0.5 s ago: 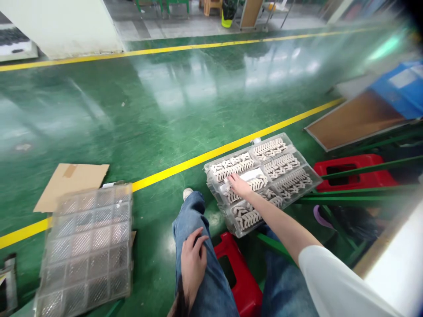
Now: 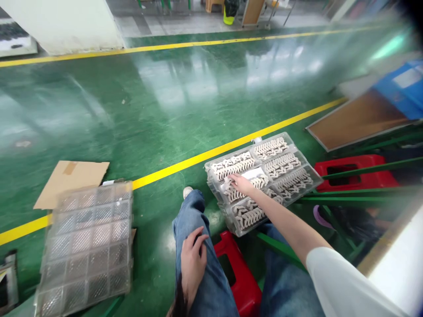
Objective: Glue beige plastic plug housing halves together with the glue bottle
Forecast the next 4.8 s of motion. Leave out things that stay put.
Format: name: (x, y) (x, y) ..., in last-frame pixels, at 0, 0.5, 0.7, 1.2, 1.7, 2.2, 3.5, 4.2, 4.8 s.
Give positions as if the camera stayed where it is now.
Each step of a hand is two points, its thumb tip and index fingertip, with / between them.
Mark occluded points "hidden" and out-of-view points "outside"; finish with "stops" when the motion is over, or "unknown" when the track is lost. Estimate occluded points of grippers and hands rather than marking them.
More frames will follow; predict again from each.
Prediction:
beige plastic plug housing half: hidden hidden hidden hidden hidden hidden (232, 181) (307, 158) outside
left hand: (200, 242)/(208, 237) (199, 242)/(208, 237) (200, 242)/(208, 237) (199, 241)/(208, 237) (199, 242)/(208, 238) (200, 242)/(208, 238) (199, 242)/(208, 238) (204, 245)/(212, 242) (217, 250)/(221, 246)
right hand: (228, 183)/(227, 178) (229, 182)/(228, 177) (234, 178)/(234, 174) (230, 188)/(229, 182) (229, 186)/(228, 181) (229, 189)/(228, 183) (231, 188)/(230, 183) (324, 168)/(308, 166) outside

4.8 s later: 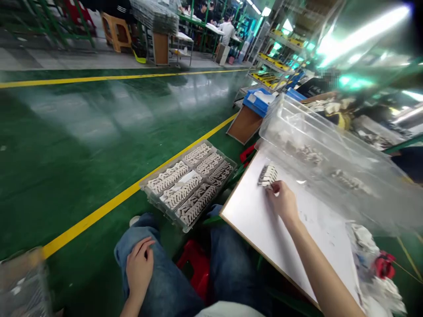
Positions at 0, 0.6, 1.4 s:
left hand: (149, 247)/(156, 244) (140, 251)/(149, 244) (138, 250)/(147, 243)
right hand: (269, 185)/(273, 187) (174, 180)/(176, 178) (177, 186)/(178, 183)

